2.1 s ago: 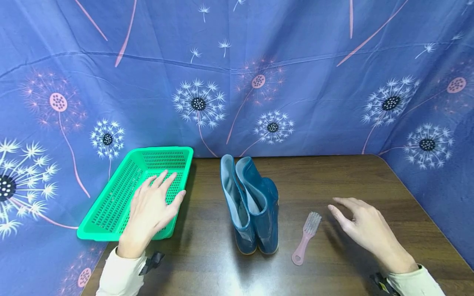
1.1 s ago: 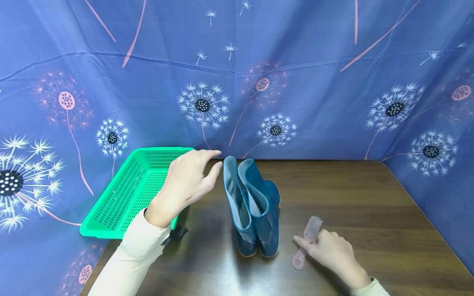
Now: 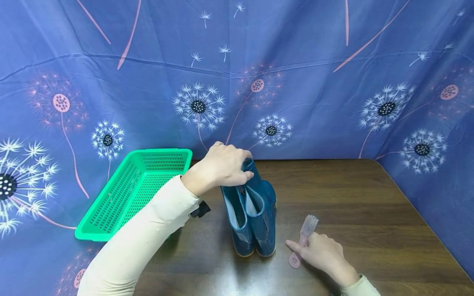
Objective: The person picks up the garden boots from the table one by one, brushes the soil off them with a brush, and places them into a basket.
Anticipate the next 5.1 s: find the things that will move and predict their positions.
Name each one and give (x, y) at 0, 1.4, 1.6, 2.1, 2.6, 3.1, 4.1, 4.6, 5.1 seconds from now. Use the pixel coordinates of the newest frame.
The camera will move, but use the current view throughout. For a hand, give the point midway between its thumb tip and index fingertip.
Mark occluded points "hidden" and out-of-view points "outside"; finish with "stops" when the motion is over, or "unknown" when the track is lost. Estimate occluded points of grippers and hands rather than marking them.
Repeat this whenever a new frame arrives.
pink scrubbing brush: (304, 239) (305, 237) (308, 237) (344, 229) (356, 224) (340, 216) (272, 215) (253, 212) (248, 208)
teal rubber garden boot: (261, 208) (282, 206) (294, 208) (336, 219) (293, 207) (265, 208) (258, 210) stops
teal rubber garden boot: (238, 211) (238, 211) (238, 211) (238, 211) (236, 218) (212, 228) (208, 235) stops
left hand: (257, 166) (287, 161) (307, 154) (353, 160) (293, 161) (243, 171) (227, 180) stops
right hand: (305, 252) (312, 253) (316, 253) (343, 248) (358, 235) (341, 225) (279, 221) (259, 222) (253, 218)

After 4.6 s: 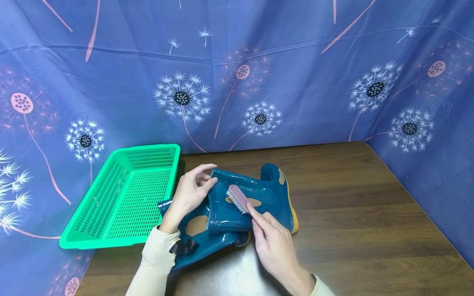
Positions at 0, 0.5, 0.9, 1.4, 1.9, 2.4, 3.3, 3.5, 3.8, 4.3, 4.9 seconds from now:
pink scrubbing brush: (247, 206) (241, 203) (248, 208) (237, 208) (253, 207) (244, 209) (249, 207) (243, 205) (247, 211) (239, 210) (240, 209)
right hand: (253, 216) (247, 212) (252, 216) (242, 218) (258, 214) (249, 217) (255, 216) (249, 216) (252, 220) (245, 219) (248, 218)

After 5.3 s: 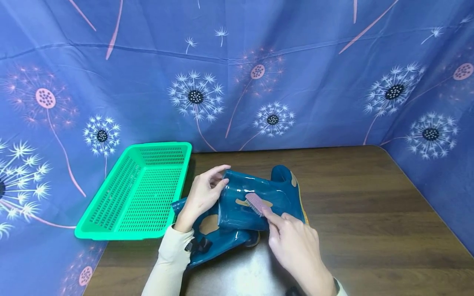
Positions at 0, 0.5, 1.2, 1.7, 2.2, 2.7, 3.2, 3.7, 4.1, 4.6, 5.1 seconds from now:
pink scrubbing brush: (265, 210) (253, 210) (249, 210) (255, 205) (265, 206) (261, 210) (260, 210) (256, 210) (276, 200) (279, 211) (271, 212)
right hand: (271, 217) (260, 219) (256, 219) (262, 212) (270, 212) (267, 215) (268, 216) (266, 215) (285, 208) (287, 218) (281, 220)

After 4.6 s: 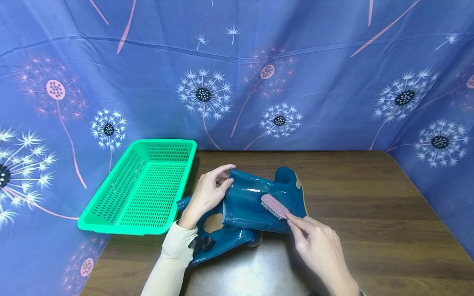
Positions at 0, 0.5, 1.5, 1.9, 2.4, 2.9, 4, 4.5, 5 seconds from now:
pink scrubbing brush: (284, 213) (276, 213) (294, 213) (289, 214) (296, 204) (311, 204) (322, 213) (303, 215) (315, 192)
right hand: (292, 220) (285, 222) (304, 221) (299, 223) (307, 216) (319, 215) (333, 220) (316, 224) (326, 199)

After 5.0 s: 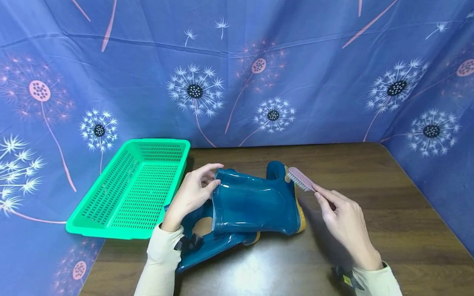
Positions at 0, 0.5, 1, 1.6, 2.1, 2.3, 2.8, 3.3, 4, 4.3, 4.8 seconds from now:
pink scrubbing brush: (310, 187) (296, 189) (302, 187) (307, 186) (311, 186) (304, 191) (314, 185) (313, 187) (307, 189) (315, 185) (295, 177)
right hand: (321, 193) (305, 196) (313, 193) (317, 193) (321, 191) (316, 195) (323, 191) (323, 193) (320, 194) (326, 190) (303, 177)

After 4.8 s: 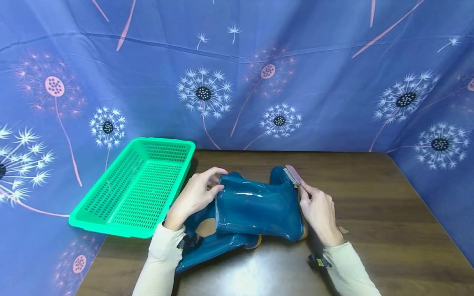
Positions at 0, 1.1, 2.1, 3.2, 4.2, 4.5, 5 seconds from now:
pink scrubbing brush: (300, 183) (312, 188) (310, 191) (313, 190) (368, 188) (373, 191) (367, 193)
teal rubber garden boot: (261, 209) (263, 208) (263, 208) (265, 206) (297, 201) (303, 203) (302, 204)
left hand: (229, 181) (229, 181) (229, 181) (236, 179) (307, 151) (324, 151) (322, 162)
right hand: (308, 183) (317, 187) (318, 192) (322, 189) (380, 189) (386, 192) (380, 194)

